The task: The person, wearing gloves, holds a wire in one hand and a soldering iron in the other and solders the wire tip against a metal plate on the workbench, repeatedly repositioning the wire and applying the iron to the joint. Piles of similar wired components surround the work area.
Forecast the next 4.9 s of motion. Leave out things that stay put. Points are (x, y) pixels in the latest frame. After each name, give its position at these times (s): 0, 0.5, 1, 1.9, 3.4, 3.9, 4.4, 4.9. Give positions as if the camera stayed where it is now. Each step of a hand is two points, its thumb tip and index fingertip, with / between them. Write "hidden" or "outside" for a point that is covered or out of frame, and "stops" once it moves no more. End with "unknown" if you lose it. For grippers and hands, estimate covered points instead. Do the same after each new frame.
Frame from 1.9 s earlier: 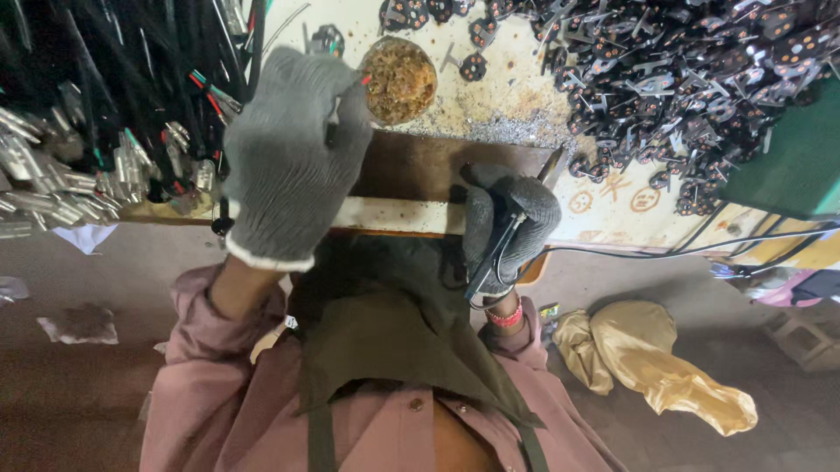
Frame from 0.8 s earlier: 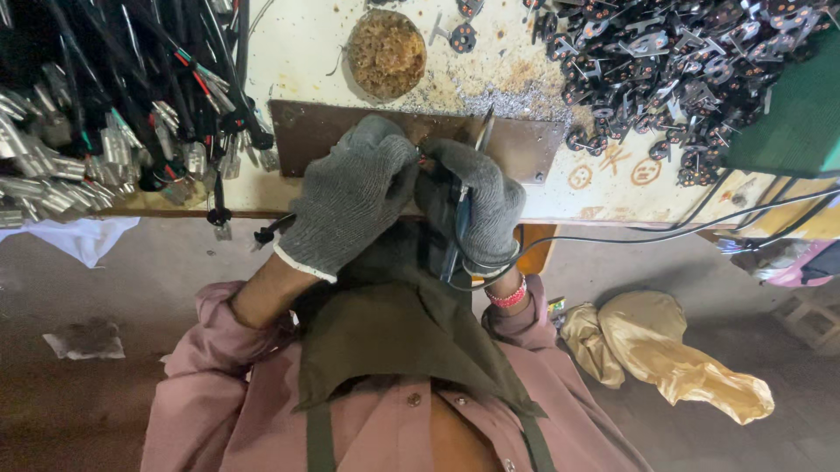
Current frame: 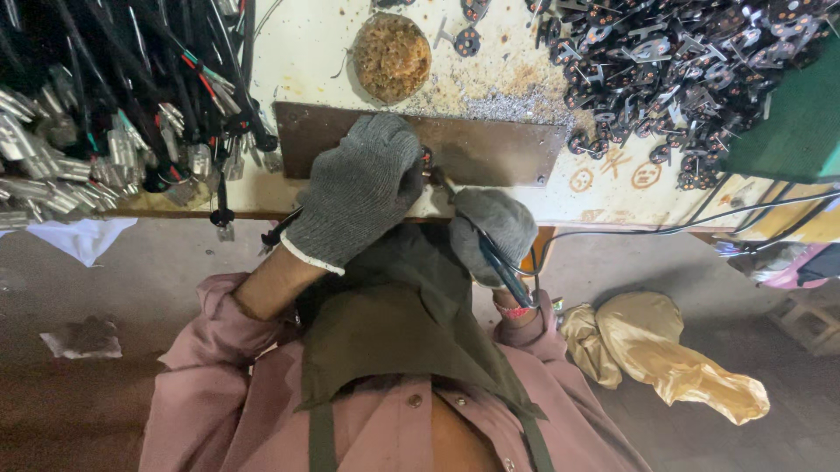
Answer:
soldering iron with blue handle: (486, 244) (471, 242) (476, 238) (470, 237) (554, 136) (497, 207) (536, 220) (475, 213)
black cable with red and green leads: (328, 194) (336, 203) (336, 201) (334, 200) (304, 204) (311, 197) (338, 206) (352, 209)
round black connector with metal tab: (427, 156) (425, 153) (426, 155) (427, 152) (386, 149) (385, 149) (431, 165) hidden
left hand: (418, 164)/(406, 153) (418, 173)/(412, 160) (419, 172)/(413, 156) (418, 175)/(412, 156) (375, 153)/(361, 157) (376, 158)/(361, 165) (420, 180)/(413, 168) (412, 191)/(407, 157)
right hand: (458, 205)/(464, 193) (444, 231)/(452, 211) (454, 230)/(464, 206) (437, 222)/(452, 201) (544, 53)/(571, 42) (475, 168)/(490, 149) (503, 185)/(514, 165) (468, 194)/(467, 183)

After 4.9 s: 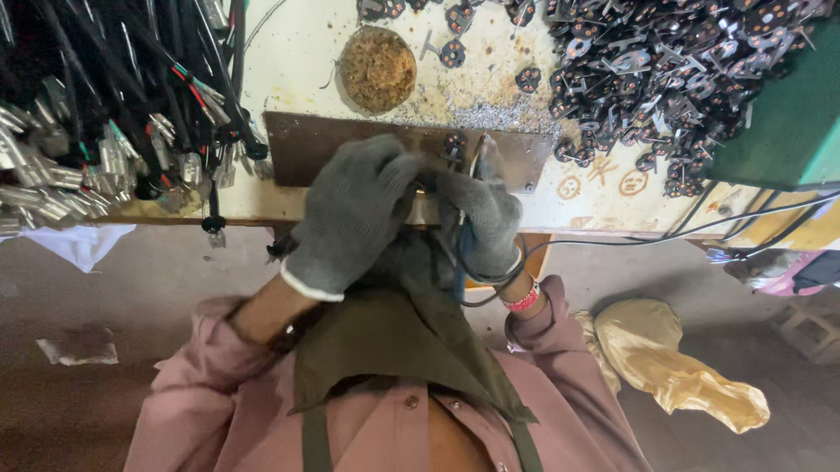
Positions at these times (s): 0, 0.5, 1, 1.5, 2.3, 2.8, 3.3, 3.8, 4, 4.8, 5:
soldering iron with blue handle: (465, 220) (529, 224) (510, 198) (483, 212) (460, 225) (575, 248) (495, 227) (489, 227) (487, 229) (474, 235) (491, 235)
black cable with red and green leads: hidden hidden hidden hidden (69, 84) (463, 223) (358, 222) (360, 221) (361, 215) (360, 221) (356, 226)
left hand: (401, 199)/(395, 165) (419, 158)/(437, 75) (413, 177)/(420, 155) (131, 197)/(80, 172) (122, 170)/(183, 145) (427, 235)/(445, 214) (395, 214)/(392, 197) (396, 211)/(394, 188) (392, 205)/(395, 193) (394, 208)/(394, 201) (396, 214)/(395, 205)
right hand: (458, 202)/(457, 190) (522, 184)/(535, 174) (493, 144)/(507, 135) (454, 164)/(481, 147) (448, 200)/(450, 177) (514, 200)/(517, 200) (465, 204)/(491, 185) (430, 204)/(471, 185) (427, 208)/(471, 187) (447, 210)/(473, 181) (426, 225)/(464, 193)

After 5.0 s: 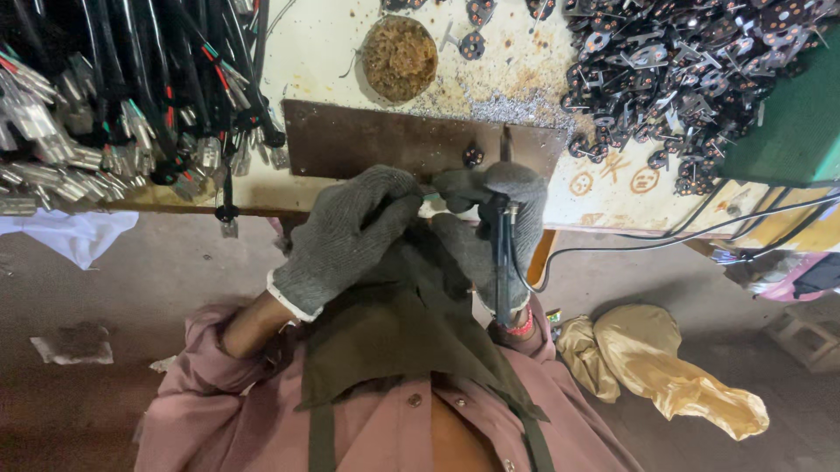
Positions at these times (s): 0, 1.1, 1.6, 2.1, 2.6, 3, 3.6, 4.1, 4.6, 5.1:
soldering iron with blue handle: (504, 229) (499, 223) (494, 216) (489, 246) (467, 245) (471, 242) stops
black cable with red and green leads: (371, 216) (286, 147) (336, 180) (334, 199) (332, 198) (333, 195) (329, 192) (322, 192) stops
round black connector with metal tab: (472, 156) (472, 159) (452, 171) (424, 156) (424, 156) (424, 156) (424, 156) (424, 156) hidden hidden
left hand: (412, 205)/(411, 196) (357, 108)/(343, 113) (386, 164)/(376, 153) (408, 173)/(403, 158) (414, 174)/(407, 160) (419, 175)/(413, 162) (416, 177)/(414, 161) (416, 176)/(411, 164) (418, 173)/(410, 161) (419, 175)/(415, 155)
right hand: (438, 219)/(478, 187) (459, 185)/(497, 181) (468, 181)/(482, 169) (460, 220)/(469, 199) (442, 224)/(449, 202) (444, 222)/(452, 203) (444, 219)/(451, 205) (438, 220)/(452, 211) (438, 225)/(454, 207) (447, 216)/(453, 207)

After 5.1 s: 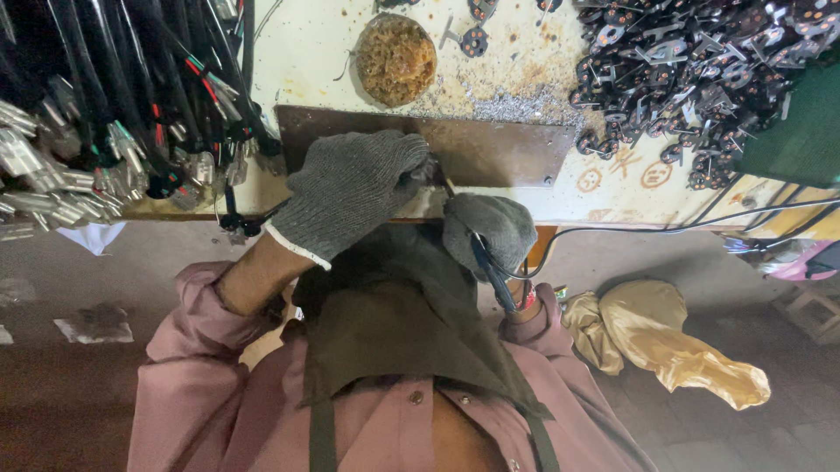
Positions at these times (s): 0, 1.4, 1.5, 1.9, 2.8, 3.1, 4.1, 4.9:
soldering iron with blue handle: (478, 245) (478, 239) (478, 241) (575, 260) (510, 206) (504, 191) (447, 229) (492, 219)
black cable with red and green leads: (322, 191) (321, 193) (321, 193) (320, 193) (320, 192) (324, 192) (346, 204) (356, 213)
left hand: (420, 176)/(416, 155) (417, 176)/(432, 146) (418, 178)/(431, 148) (420, 166)/(423, 155) (422, 169)/(421, 158) (424, 180)/(427, 156) (426, 160)/(412, 161) (410, 207)/(413, 174)
right hand: (450, 215)/(456, 207) (457, 225)/(469, 209) (457, 226)/(470, 210) (572, 261)/(544, 227) (494, 175)/(502, 163) (482, 164)/(497, 148) (469, 204)/(439, 193) (453, 194)/(494, 166)

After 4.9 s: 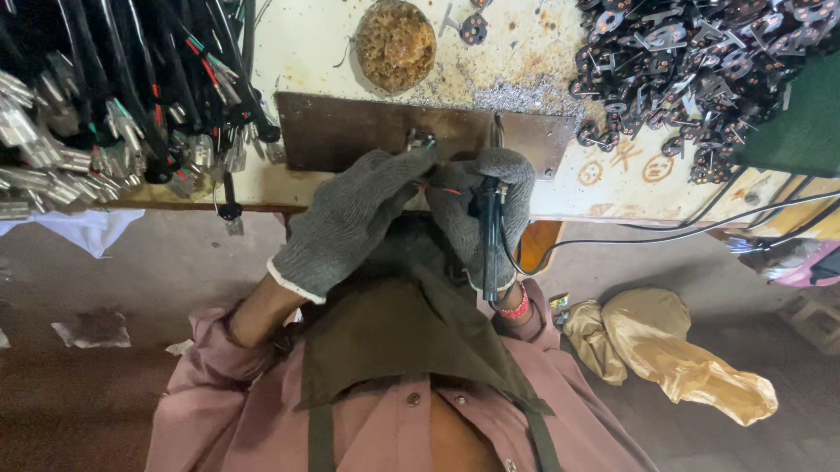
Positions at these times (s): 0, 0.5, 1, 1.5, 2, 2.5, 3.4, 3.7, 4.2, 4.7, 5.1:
soldering iron with blue handle: (492, 212) (513, 202) (515, 199) (511, 196) (501, 196) (497, 210) (472, 206) (470, 202) (481, 191) (477, 229) (469, 234)
black cable with red and green leads: (354, 203) (350, 196) (350, 197) (351, 195) (351, 193) (362, 200) (329, 194) (342, 193) (325, 192) stops
left hand: (409, 196)/(412, 163) (413, 179)/(407, 167) (416, 181)/(411, 163) (414, 185)/(412, 167) (420, 179)/(414, 164) (409, 172)/(407, 162) (404, 172)/(404, 157) (415, 175)/(410, 163) (413, 154)/(403, 154) (417, 160)/(405, 155) (418, 174)/(412, 162)
right hand: (452, 186)/(494, 159) (459, 184)/(499, 151) (456, 176)/(498, 145) (452, 193)/(494, 148) (470, 169)/(481, 147) (467, 184)/(502, 169) (435, 172)/(453, 154) (432, 180)/(458, 156) (455, 173)/(463, 149) (449, 221)/(458, 195) (437, 214)/(453, 196)

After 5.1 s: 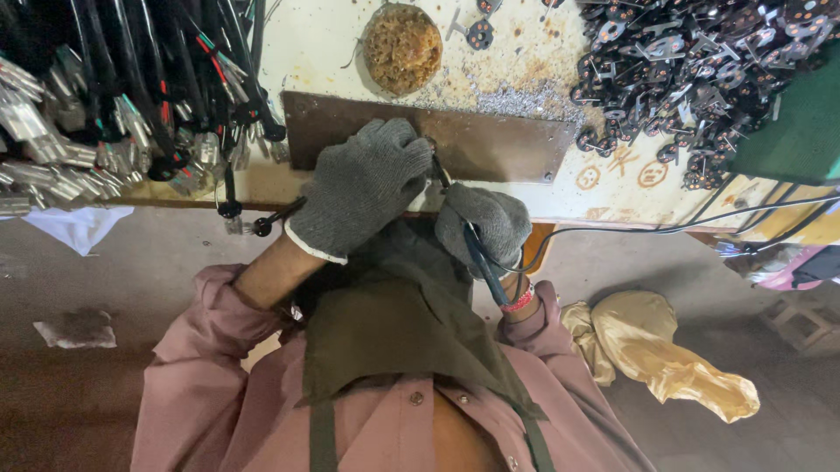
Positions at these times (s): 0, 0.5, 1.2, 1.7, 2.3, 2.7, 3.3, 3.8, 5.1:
soldering iron with blue handle: (470, 236) (479, 235) (483, 230) (483, 232) (509, 198) (509, 210) (500, 198) (550, 249) (530, 201)
black cable with red and green leads: (325, 191) (327, 188) (327, 189) (327, 187) (310, 180) (304, 187) (308, 180) (335, 188) hidden
round black connector with metal tab: (429, 147) (432, 147) (437, 152) (436, 150) (401, 141) (405, 138) (405, 138) (441, 149) hidden
left hand: (420, 176)/(415, 163) (423, 172)/(418, 155) (422, 180)/(423, 155) (420, 176)/(419, 154) (390, 150)/(381, 152) (392, 145)/(383, 150) (392, 146)/(383, 152) (428, 165)/(423, 160) unknown
right hand: (438, 216)/(455, 198) (449, 218)/(462, 197) (461, 209)/(460, 199) (450, 215)/(467, 197) (489, 189)/(494, 178) (511, 153)/(517, 134) (482, 165)/(483, 143) (515, 194)/(511, 180) (503, 163)/(498, 169)

